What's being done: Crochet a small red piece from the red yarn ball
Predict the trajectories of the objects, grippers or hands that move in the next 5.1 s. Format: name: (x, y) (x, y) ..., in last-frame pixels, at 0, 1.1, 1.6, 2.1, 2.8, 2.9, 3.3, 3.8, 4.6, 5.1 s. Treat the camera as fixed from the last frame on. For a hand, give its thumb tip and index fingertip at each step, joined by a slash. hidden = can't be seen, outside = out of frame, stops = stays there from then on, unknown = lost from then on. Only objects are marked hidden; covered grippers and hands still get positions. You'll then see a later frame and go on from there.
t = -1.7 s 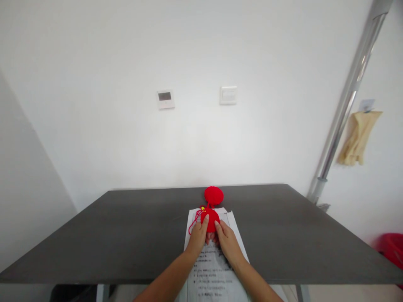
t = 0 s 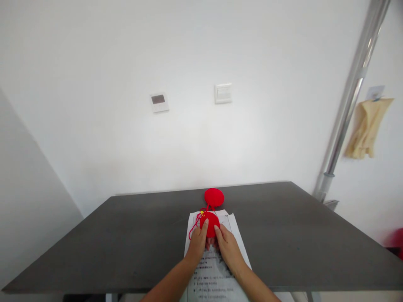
small red crocheted piece with yellow stitch marker: (210, 224) hidden hidden hidden (235, 230) stops
left hand: (207, 219)/(209, 243) (234, 227)/(237, 238) unknown
right hand: (214, 225)/(213, 237) (240, 231)/(239, 236) (239, 236)/(236, 240) (237, 231)/(235, 235) (239, 231)/(239, 237) (239, 231)/(239, 237) (239, 232)/(240, 237) (239, 232)/(239, 237) (238, 229)/(238, 234) (236, 231)/(237, 234)

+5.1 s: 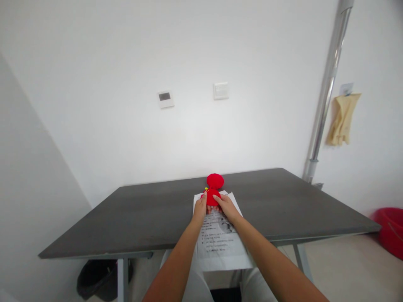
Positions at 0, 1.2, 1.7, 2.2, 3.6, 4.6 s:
left hand: (205, 192)/(210, 210) (218, 198)/(215, 205) (209, 193)/(208, 204) (220, 202)/(216, 209) (210, 193)/(214, 209) (208, 193)/(212, 205)
right hand: (213, 194)/(214, 203) (217, 192)/(219, 202) (215, 194)/(217, 203) (217, 191)/(218, 203) (222, 188)/(222, 201) (220, 191)/(221, 200)

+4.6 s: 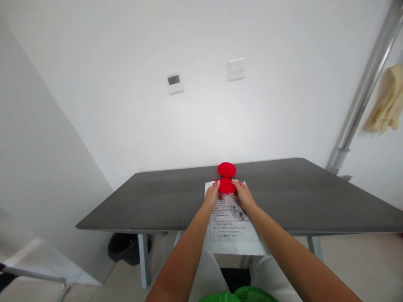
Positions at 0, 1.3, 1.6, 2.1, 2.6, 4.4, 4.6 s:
small red crocheted piece with yellow stitch marker: (226, 185) (225, 187) (224, 186) (219, 183) (214, 180) (215, 181) (216, 182)
red-handled crochet hook: hidden hidden hidden (236, 188) (235, 182) (223, 178) (228, 174)
left hand: (219, 181)/(223, 193) (219, 179)/(224, 194) (221, 180)/(225, 193) (216, 177)/(222, 185) (213, 178)/(216, 181) (214, 179)/(217, 184) unknown
right hand: (232, 179)/(233, 188) (232, 178)/(231, 188) (231, 178)/(231, 189) (245, 174)/(238, 185) (240, 182)/(238, 181) (227, 189)/(230, 192) (226, 192)/(227, 191)

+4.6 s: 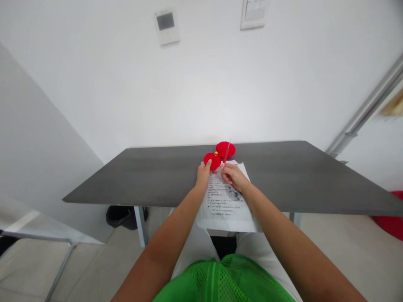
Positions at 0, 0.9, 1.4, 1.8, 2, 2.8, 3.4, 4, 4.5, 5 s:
small red crocheted piece with yellow stitch marker: (213, 162) (219, 166) (221, 166) (221, 171) (222, 173) (224, 174) (226, 173) (223, 172) (221, 171) (225, 167)
red-handled crochet hook: (226, 154) (248, 171) (250, 169) (245, 171) (244, 170) (245, 170) (246, 171) (247, 170) (245, 170) (250, 170)
right hand: (222, 173)/(224, 172) (226, 162)/(227, 166) (228, 162)/(228, 166) (225, 164)/(227, 168) (226, 164)/(227, 168) (226, 164)/(226, 167) (227, 164)/(228, 167) (228, 163)/(228, 166) (227, 163)/(228, 169) (232, 160)/(231, 164)

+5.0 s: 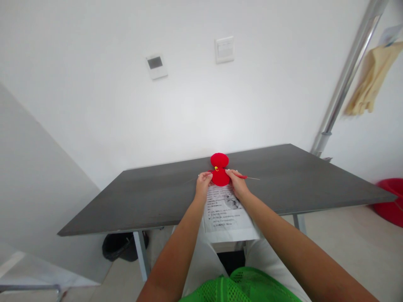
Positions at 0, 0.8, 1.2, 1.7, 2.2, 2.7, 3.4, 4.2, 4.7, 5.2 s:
left hand: (213, 174)/(210, 175) (214, 173)/(214, 178) (213, 173)/(213, 177) (220, 177)/(218, 175) (214, 173)/(215, 173) (218, 175)/(218, 175) (213, 172)/(217, 176) (224, 181)/(221, 179) (217, 173)/(219, 180) unknown

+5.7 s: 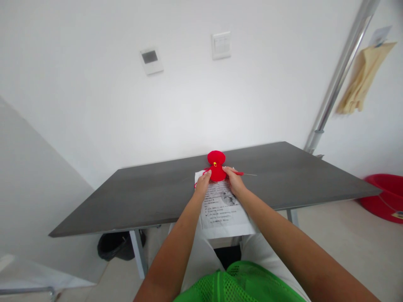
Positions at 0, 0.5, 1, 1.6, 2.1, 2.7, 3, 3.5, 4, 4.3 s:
small red crocheted piece with yellow stitch marker: (217, 174) (218, 180) (216, 178) (217, 178) (217, 180) (217, 180) (217, 181) stops
right hand: (222, 167)/(222, 171) (219, 169)/(219, 172) (219, 169)/(218, 171) (219, 169)/(219, 172) (218, 170)/(219, 172) (218, 170)/(218, 173) (218, 171)/(219, 174) (228, 162)/(220, 171) stops

